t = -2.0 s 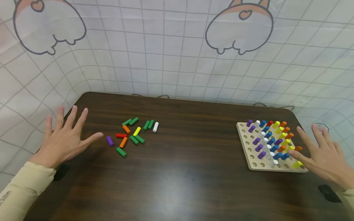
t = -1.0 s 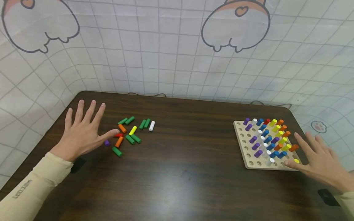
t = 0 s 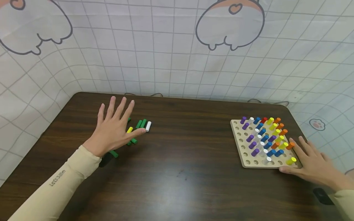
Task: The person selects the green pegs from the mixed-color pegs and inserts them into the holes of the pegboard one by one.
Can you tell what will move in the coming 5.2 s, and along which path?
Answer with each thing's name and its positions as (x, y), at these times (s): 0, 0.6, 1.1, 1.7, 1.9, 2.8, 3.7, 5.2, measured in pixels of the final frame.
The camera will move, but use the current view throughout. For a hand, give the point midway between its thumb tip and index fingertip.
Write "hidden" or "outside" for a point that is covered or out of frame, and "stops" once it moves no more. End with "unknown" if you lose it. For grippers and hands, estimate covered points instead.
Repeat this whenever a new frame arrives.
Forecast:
wooden pegboard with colored pegs: (263, 143) (263, 143) (263, 143) (258, 143) (257, 143) (249, 144) (242, 144) hidden
right hand: (282, 150) (279, 151) (280, 151) (275, 153) (274, 153) (266, 153) (259, 153) unknown

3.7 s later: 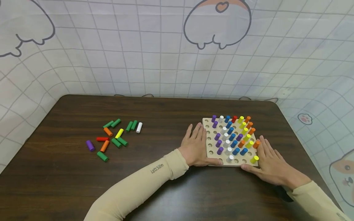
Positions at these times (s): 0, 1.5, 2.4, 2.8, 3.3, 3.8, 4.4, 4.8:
wooden pegboard with colored pegs: (230, 141) hidden (199, 139) (191, 140) (183, 140) (176, 142) stops

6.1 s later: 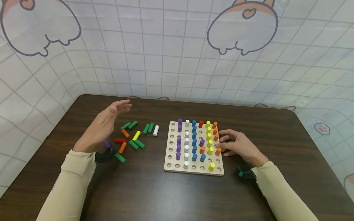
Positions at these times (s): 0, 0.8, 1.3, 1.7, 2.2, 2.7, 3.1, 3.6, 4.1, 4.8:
green peg: (126, 126) (126, 126) (126, 126) (126, 126) (126, 126) (126, 124) (126, 123) (125, 120) (125, 115) (129, 111)
left hand: (127, 105) (129, 103) (130, 115) (130, 119) (129, 121) (128, 122) (127, 121) (127, 119) (127, 115) (132, 111)

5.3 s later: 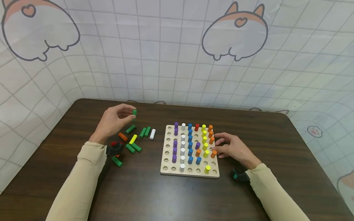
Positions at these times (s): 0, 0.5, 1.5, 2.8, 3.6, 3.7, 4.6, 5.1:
green peg: (134, 113) (148, 108) (169, 107) (169, 114) (169, 121) (169, 121) (170, 123) (170, 124)
left hand: (137, 113) (150, 108) (170, 106) (170, 114) (171, 121) (170, 121) stops

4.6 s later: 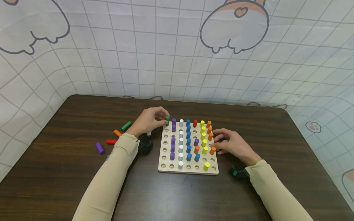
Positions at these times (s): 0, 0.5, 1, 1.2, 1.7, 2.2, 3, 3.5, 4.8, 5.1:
green peg: (127, 126) (127, 126) (127, 126) (127, 126) (127, 126) (127, 126) (127, 126) (127, 126) (131, 123) (134, 121)
left hand: (168, 120) (168, 120) (168, 120) (167, 120) (159, 118) (151, 116) (132, 117) (129, 122) (133, 122) (135, 120)

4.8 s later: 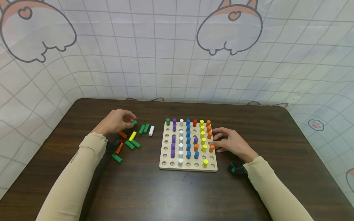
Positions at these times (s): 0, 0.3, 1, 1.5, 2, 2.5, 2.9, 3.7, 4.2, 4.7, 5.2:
green peg: (133, 123) (136, 122) (146, 117) (154, 116) (160, 117) (164, 118) (165, 119) (167, 123) stops
left hand: (136, 123) (138, 121) (148, 118) (156, 118) (161, 117) (164, 119) (166, 120) (168, 123) stops

